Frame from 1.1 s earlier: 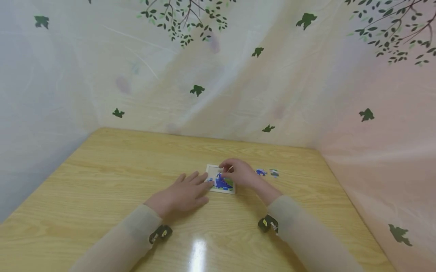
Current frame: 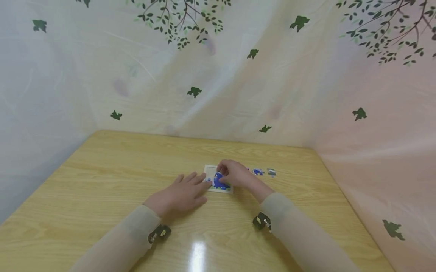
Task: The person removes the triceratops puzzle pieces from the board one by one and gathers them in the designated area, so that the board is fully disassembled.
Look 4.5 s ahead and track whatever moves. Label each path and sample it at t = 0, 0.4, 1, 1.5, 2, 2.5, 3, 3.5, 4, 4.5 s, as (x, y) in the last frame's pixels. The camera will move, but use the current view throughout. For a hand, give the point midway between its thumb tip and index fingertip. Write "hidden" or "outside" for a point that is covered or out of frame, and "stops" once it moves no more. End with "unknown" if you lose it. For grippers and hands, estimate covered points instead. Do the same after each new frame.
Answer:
dark blue puzzle piece: (218, 178) (218, 177) (220, 172) (240, 166) (257, 174) (259, 181) stops
right hand: (218, 176) (219, 175) (221, 167) (241, 160) (258, 169) (261, 177) stops

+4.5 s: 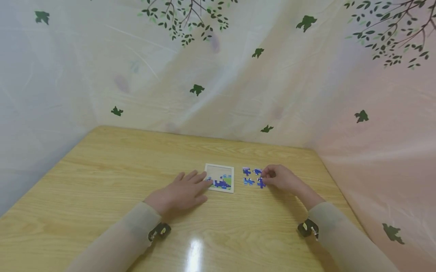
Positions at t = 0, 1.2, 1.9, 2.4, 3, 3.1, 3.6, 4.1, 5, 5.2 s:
light blue and green puzzle piece: (227, 178) (227, 178) (227, 178) (226, 176) (227, 177) (227, 177) (227, 175) (235, 169) (268, 170) (271, 173)
right hand: (262, 180) (243, 170) (226, 173) (225, 176) (226, 178) (226, 178) (226, 175) (236, 168) (268, 170) (271, 172)

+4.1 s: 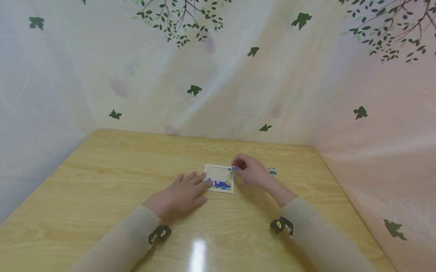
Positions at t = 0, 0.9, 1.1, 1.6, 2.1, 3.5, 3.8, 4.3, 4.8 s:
light blue and green puzzle piece: (233, 169) (267, 170) (270, 172) (274, 180) stops
right hand: (234, 168) (267, 169) (270, 171) (275, 178) (274, 180) (271, 170) (247, 170) (218, 174) (217, 179)

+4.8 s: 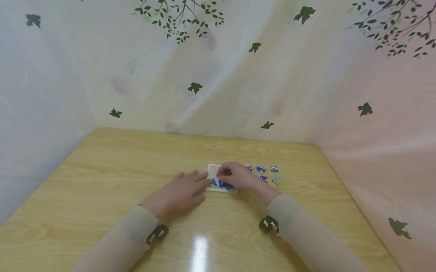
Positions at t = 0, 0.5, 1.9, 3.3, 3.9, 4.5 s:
blue puzzle piece with green corner: (213, 183) (215, 181) (215, 180) (254, 187) (253, 191) (253, 192)
right hand: (219, 178) (219, 176) (217, 177) (256, 183) (254, 188) (253, 188)

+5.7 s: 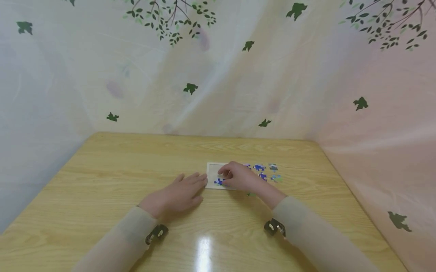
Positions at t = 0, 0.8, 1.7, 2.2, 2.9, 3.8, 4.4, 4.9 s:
dark blue puzzle piece with pale edge: (219, 182) (220, 182) (220, 181) (223, 172) (258, 177) (265, 189) stops
right hand: (221, 179) (222, 183) (222, 182) (226, 172) (257, 175) (266, 187) stops

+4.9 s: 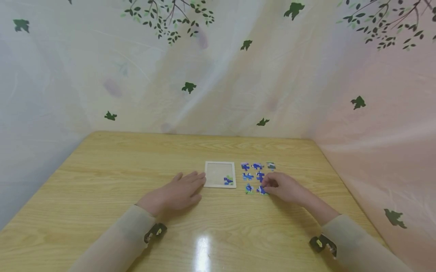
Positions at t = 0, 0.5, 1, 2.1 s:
right hand: (263, 189) (264, 189) (264, 189) (235, 177)

